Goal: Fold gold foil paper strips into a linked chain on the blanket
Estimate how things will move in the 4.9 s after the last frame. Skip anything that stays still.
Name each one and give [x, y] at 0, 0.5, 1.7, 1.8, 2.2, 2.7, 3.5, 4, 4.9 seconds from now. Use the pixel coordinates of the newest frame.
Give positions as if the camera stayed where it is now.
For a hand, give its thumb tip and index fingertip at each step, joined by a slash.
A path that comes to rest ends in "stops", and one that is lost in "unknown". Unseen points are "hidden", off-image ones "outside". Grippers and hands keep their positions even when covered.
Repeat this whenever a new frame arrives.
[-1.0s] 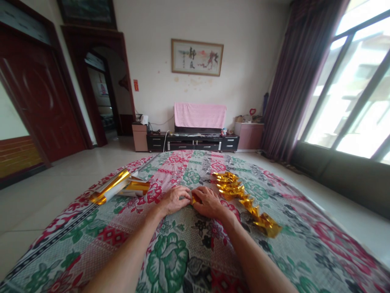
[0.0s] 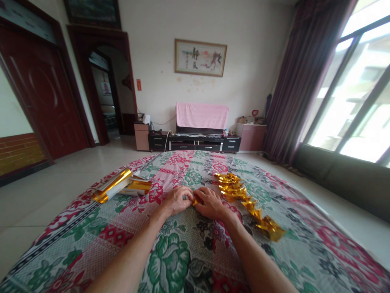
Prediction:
left hand: [190, 201]/[192, 202] [191, 201]/[193, 203] [192, 201]/[193, 202] [192, 201]/[193, 202] [191, 201]/[194, 202] [192, 201]/[193, 202] [189, 198]/[193, 200] [185, 197]/[193, 197] [185, 192]/[187, 193]

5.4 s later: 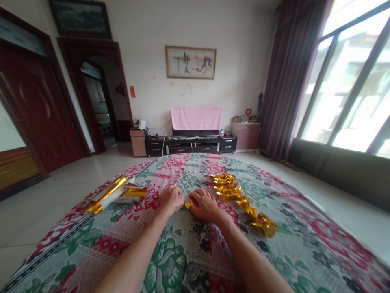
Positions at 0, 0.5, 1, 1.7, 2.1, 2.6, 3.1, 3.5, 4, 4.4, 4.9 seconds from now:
left hand: [179, 196]/[180, 194] [181, 196]/[183, 194] [182, 197]/[186, 194] [184, 197]/[189, 197] [184, 197]/[189, 198] [183, 197]/[189, 196] [184, 197]/[187, 201] stops

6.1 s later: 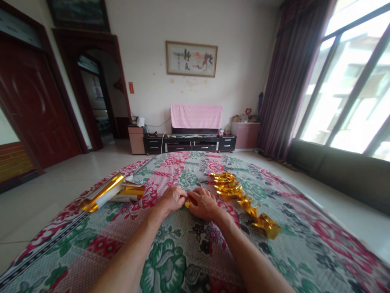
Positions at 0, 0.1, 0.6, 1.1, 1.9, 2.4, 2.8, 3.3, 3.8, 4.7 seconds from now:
left hand: [183, 198]/[187, 202] [183, 198]/[188, 202] [183, 200]/[187, 204] [180, 198]/[186, 198] [184, 193]/[181, 198] [183, 194]/[181, 197] [180, 199]/[178, 201] [184, 196]/[186, 196] stops

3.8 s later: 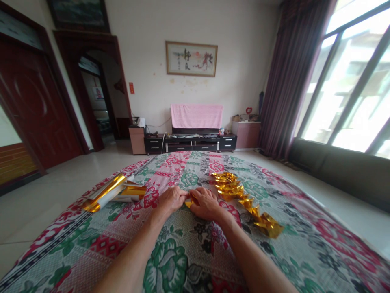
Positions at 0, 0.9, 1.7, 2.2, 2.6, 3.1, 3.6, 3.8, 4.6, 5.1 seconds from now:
left hand: [185, 195]/[188, 198] [186, 195]/[188, 198] [185, 198]/[185, 198] [187, 204]/[189, 203] [187, 204]/[188, 204] [181, 202]/[185, 203] [182, 199]/[186, 199] [179, 192]/[185, 192] [183, 197]/[186, 198] [184, 197]/[187, 198]
right hand: [193, 205]/[189, 197] [192, 205]/[189, 196] [192, 204]/[190, 198] [194, 198]/[190, 199] [195, 199]/[191, 198] [197, 200]/[193, 191] [195, 200]/[193, 200] [196, 198]/[194, 198] stops

